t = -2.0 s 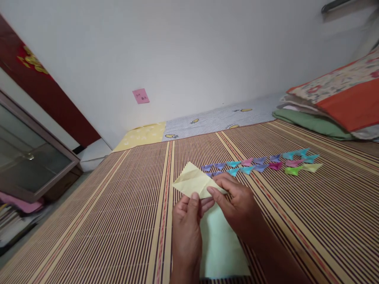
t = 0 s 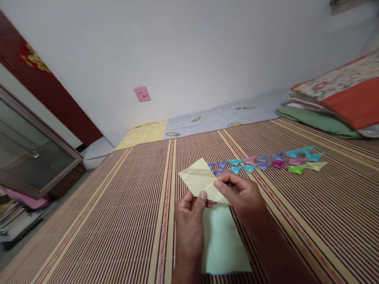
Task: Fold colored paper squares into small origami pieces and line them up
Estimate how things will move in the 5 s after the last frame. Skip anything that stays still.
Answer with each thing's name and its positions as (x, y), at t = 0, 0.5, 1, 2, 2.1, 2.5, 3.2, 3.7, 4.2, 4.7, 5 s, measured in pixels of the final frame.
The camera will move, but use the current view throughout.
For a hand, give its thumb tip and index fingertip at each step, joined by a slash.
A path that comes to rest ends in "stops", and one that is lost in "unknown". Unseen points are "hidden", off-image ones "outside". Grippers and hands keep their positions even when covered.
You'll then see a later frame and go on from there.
pale yellow origami paper: (201, 181) (192, 179) (183, 178) (200, 189) (198, 187) (195, 184) (201, 191) (203, 195) (204, 197) (206, 196) (202, 193)
left hand: (206, 190)/(208, 189) (196, 188)/(199, 189) (190, 186)/(191, 188) (188, 189)/(191, 183) (187, 189)/(191, 184) (189, 189)/(185, 184) (202, 190)/(206, 188) (209, 197)/(210, 190) (211, 202)/(212, 198) (212, 200)/(213, 197) (205, 194)/(206, 191)
right hand: (215, 180)/(218, 188) (205, 191)/(209, 201) (217, 191)/(221, 196) (216, 194)/(204, 197) (213, 195)/(204, 199) (212, 192)/(204, 197) (214, 191)/(215, 200) (217, 193)/(218, 201) (217, 193)/(220, 202) (218, 191)/(219, 191) (221, 180)/(219, 172)

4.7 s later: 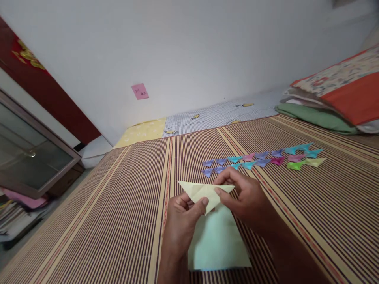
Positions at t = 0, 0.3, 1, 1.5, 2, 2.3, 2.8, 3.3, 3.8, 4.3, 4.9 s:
pale yellow origami paper: (205, 193) (201, 191) (199, 190) (192, 187) (196, 187) (203, 192) (207, 192) (213, 195) (216, 193) (223, 188) (215, 190)
left hand: (211, 197)/(212, 194) (204, 192)/(205, 189) (207, 195)/(209, 194) (197, 190)/(196, 196) (203, 190)/(202, 196) (211, 197)/(211, 197) (218, 195)/(216, 194) (201, 193)/(198, 206) (205, 200)/(198, 193) (203, 204)/(203, 207) (194, 197)/(187, 195)
right hand: (218, 188)/(218, 188) (220, 177)/(218, 170) (205, 187)/(208, 194) (199, 201)/(205, 209) (200, 203)/(207, 212) (209, 197)/(211, 202) (208, 192)/(210, 196) (209, 191)/(213, 196) (215, 187)/(218, 194) (219, 188)/(224, 194) (215, 187)/(217, 195)

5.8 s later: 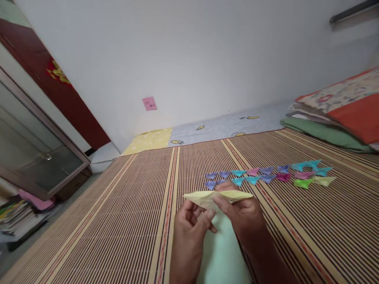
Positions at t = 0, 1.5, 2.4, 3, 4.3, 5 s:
pale yellow origami paper: (216, 198) (212, 216) (204, 206) (213, 214) (199, 200) (193, 200)
left hand: (212, 205)/(207, 198) (207, 209)/(210, 203) (206, 204)/(196, 186) (211, 205)/(191, 182) (190, 194)/(191, 195) (186, 196)/(183, 187)
right hand: (214, 195)/(214, 201) (214, 212)/(210, 217) (215, 203)/(211, 208) (219, 203)/(206, 196) (210, 198)/(213, 204) (213, 198)/(206, 205)

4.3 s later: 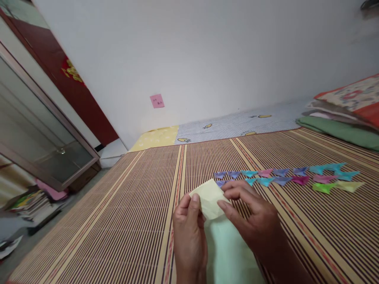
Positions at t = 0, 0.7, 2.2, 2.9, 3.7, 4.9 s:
pale yellow origami paper: (210, 199) (203, 198) (214, 207) (217, 209) (223, 221) (208, 212)
left hand: (202, 192)/(202, 194) (195, 194)/(193, 185) (203, 193)/(212, 197) (204, 194)/(214, 196) (217, 201)/(218, 203) (195, 194)/(192, 194)
right hand: (222, 197)/(226, 203) (225, 197)/(218, 204) (228, 196)/(219, 191) (225, 197)/(224, 199) (224, 198)/(226, 206) (215, 206)/(217, 214)

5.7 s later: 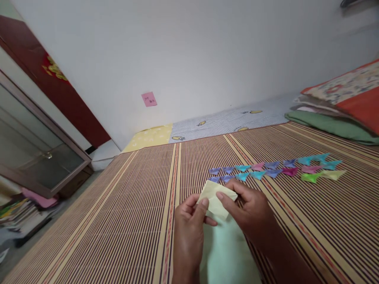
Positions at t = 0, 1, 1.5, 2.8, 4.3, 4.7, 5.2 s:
pale yellow origami paper: (217, 200) (206, 192) (213, 191) (214, 204) (225, 208) (229, 212) (214, 201)
left hand: (211, 197)/(212, 199) (201, 193)/(194, 195) (216, 198)/(217, 197) (198, 190)/(205, 189) (216, 200)/(223, 211) (225, 204)/(227, 216) (205, 194)/(211, 198)
right hand: (219, 192)/(227, 204) (213, 202)/(220, 210) (212, 204)/(215, 209) (226, 192)/(218, 195) (223, 187)/(224, 199) (225, 185)/(227, 202) (220, 191)/(218, 193)

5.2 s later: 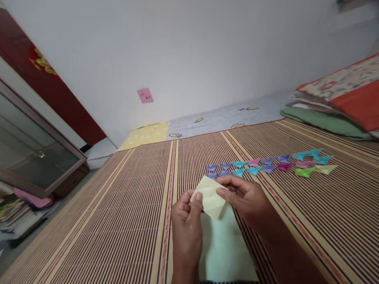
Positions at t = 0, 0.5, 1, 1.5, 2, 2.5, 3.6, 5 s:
pale yellow origami paper: (210, 196) (207, 191) (205, 199) (206, 204) (204, 202) (206, 204) (211, 208) (215, 216)
left hand: (202, 191)/(208, 194) (196, 192)/(192, 177) (196, 197)/(202, 187) (193, 192)/(205, 190) (203, 196)/(207, 193) (204, 197)/(207, 196) (214, 202)/(217, 203) (218, 206)/(216, 216)
right hand: (216, 187)/(215, 188) (220, 184)/(219, 184) (221, 192)/(213, 190) (216, 194)/(214, 198) (211, 194)/(211, 199) (210, 194)/(212, 201) (215, 192)/(216, 199) (214, 194)/(219, 199)

